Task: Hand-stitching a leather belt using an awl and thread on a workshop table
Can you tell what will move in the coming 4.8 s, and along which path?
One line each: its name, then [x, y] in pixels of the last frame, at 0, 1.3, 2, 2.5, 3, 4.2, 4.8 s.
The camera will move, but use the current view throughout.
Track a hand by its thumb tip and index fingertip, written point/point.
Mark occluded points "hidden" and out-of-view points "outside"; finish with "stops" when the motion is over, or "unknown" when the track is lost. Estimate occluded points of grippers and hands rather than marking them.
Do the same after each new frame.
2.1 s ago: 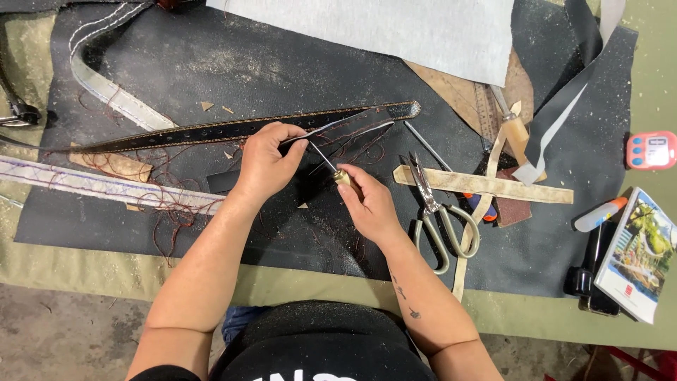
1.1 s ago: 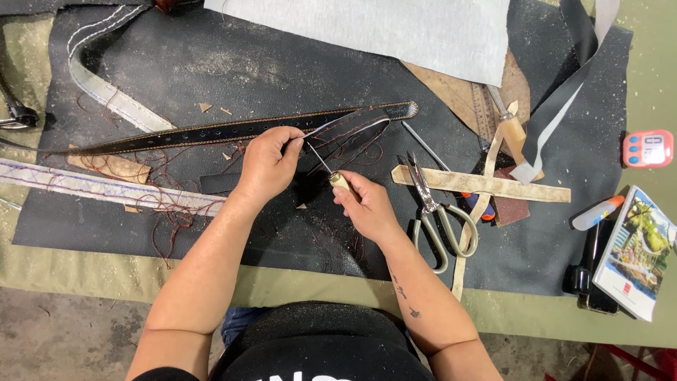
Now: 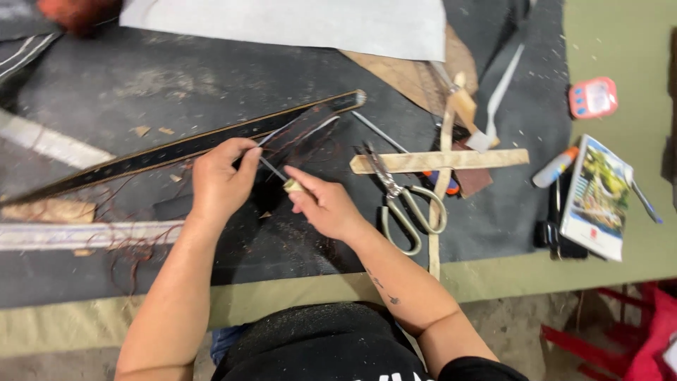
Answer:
dark leather strap with red stitching: [296, 132] [297, 137] [302, 137] [293, 144] stops
left hand: [254, 149]/[257, 144] [262, 156]/[263, 159] [268, 160]/[270, 164] [238, 145]/[243, 136] [266, 161]/[275, 137] [253, 150]/[256, 151] [250, 147]/[254, 151]
right hand: [295, 193]/[286, 167] [287, 200]/[277, 177] [293, 199]/[282, 178] [297, 190]/[285, 170] [300, 194]/[291, 177] [295, 193]/[288, 178] [295, 194]/[287, 182]

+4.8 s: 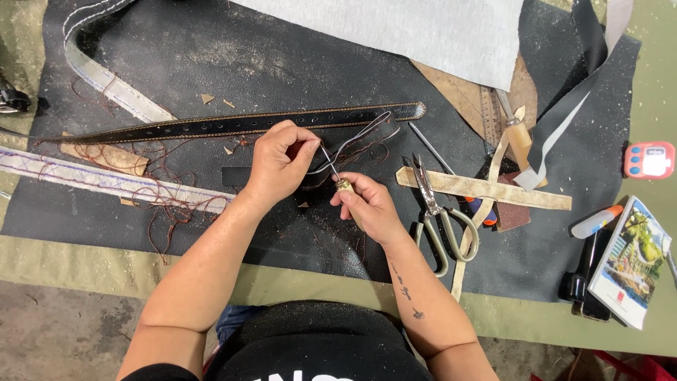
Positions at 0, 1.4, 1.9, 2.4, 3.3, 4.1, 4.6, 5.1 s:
wooden-handled awl: [343, 184] [351, 188] [350, 190] [344, 191] [344, 195] [345, 194] [353, 208] [353, 207]
dark leather strap with red stitching: [351, 145] [364, 151] [367, 156] [366, 161] [359, 145] [358, 136] stops
left hand: [314, 138]/[317, 143] [336, 165]/[338, 155] [336, 170]/[336, 168] [331, 162]/[334, 164] [329, 156]/[333, 168] [321, 150]/[326, 157] [322, 149]/[324, 152] [327, 150]/[327, 152]

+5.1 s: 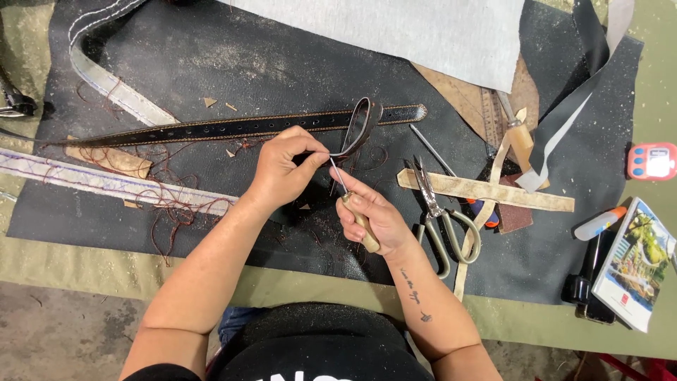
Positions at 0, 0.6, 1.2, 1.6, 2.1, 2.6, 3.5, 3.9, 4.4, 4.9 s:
wooden-handled awl: [353, 208] [341, 194] [336, 193] [347, 196] [363, 181] [343, 214] stops
dark leather strap with red stitching: [357, 138] [353, 135] [353, 133] [313, 105] [340, 122] [368, 154] [381, 160] [377, 161] [364, 155] [364, 164]
reddish-brown thread: [363, 161] [363, 161] [363, 161] [307, 134] [335, 148] [361, 176] [360, 177] [364, 190] [348, 183] [348, 191]
left hand: [328, 151]/[328, 154] [317, 146]/[318, 152] [316, 145]/[317, 150] [289, 124]/[295, 123] [327, 154]/[330, 145] [349, 178]/[352, 167] [340, 169]/[349, 170] [351, 180]/[362, 168] [325, 151]/[329, 158] [331, 152]/[334, 159]
right hand: [351, 200]/[333, 170] [336, 198]/[333, 164] [335, 197]/[331, 161] [345, 204]/[343, 167] [355, 187]/[373, 160] [366, 181]/[364, 183] [371, 181]/[361, 173] [370, 179]/[360, 177] [352, 193]/[354, 186] [352, 191]/[345, 184]

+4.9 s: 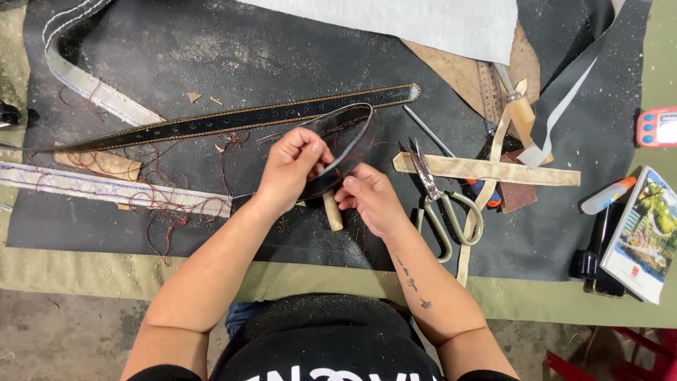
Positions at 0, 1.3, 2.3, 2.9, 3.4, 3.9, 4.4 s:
dark leather strap with red stitching: [355, 150] [361, 140] [361, 137] [371, 146] stops
reddish-brown thread: [341, 180] [348, 170] [352, 168] [356, 176] [355, 173] stops
left hand: [320, 140]/[323, 148] [335, 163]/[341, 163] [331, 155]/[338, 160] [346, 175]/[351, 174] [344, 172]/[348, 172] stops
right hand: [345, 180]/[338, 173] [360, 169]/[365, 167] [368, 174]/[364, 180] [367, 171]/[379, 173] [372, 170]/[375, 163] [351, 179]/[357, 161] [353, 174]/[359, 167]

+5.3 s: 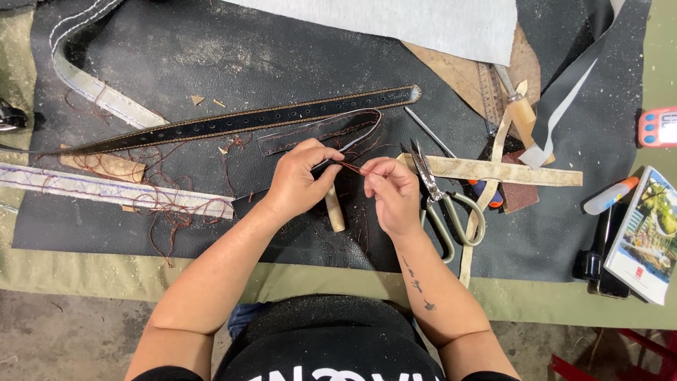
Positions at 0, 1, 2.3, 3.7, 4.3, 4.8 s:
dark leather strap with red stitching: [365, 135] [367, 140] [355, 127] [363, 135] [361, 137] [373, 146]
reddish-brown thread: [351, 166] [346, 180] [346, 172] [351, 166] [353, 171] [345, 171]
left hand: [335, 164]/[339, 158] [329, 162]/[346, 166] [344, 172]/[340, 140] [341, 172]/[348, 148] [340, 166]/[343, 164] [338, 167]/[338, 172]
right hand: [370, 176]/[372, 179] [344, 187]/[345, 186] [352, 173]/[349, 175] [354, 173]/[356, 165] [357, 183]/[353, 180] [347, 176]/[348, 160]

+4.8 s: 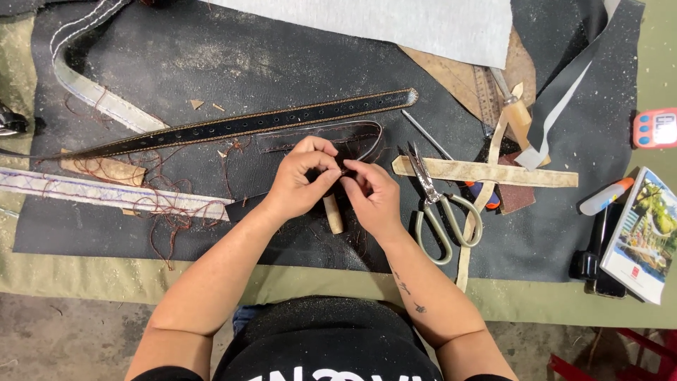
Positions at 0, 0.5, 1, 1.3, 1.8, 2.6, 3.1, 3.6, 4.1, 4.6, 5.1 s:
dark leather strap with red stitching: [370, 148] [372, 164] [385, 170] [389, 171] [344, 117] [359, 146] [354, 151] [354, 152] [352, 154] [355, 154] [370, 156]
reddish-brown thread: [343, 173] [365, 174] [411, 188] [432, 183] [386, 139] [368, 160] [362, 172] [362, 174] [359, 176] [360, 173] [310, 136]
left hand: [335, 169]/[336, 173] [321, 202]/[336, 209] [348, 188]/[348, 170] [368, 232]/[362, 190] [313, 146]/[311, 150] [343, 182]/[346, 182] [341, 167]/[347, 166] [340, 170]/[344, 168] [343, 176]/[348, 174] [331, 160]/[334, 174] [242, 108]/[248, 112]
right hand: [344, 178]/[345, 162] [385, 158]/[377, 153] [505, 164]/[488, 148] [496, 165]/[489, 154] [548, 181]/[549, 147] [375, 165]/[376, 149] [357, 178]/[374, 140] [356, 181]/[371, 143] [357, 182]/[371, 143] [354, 182]/[375, 138] [373, 173]/[398, 131]

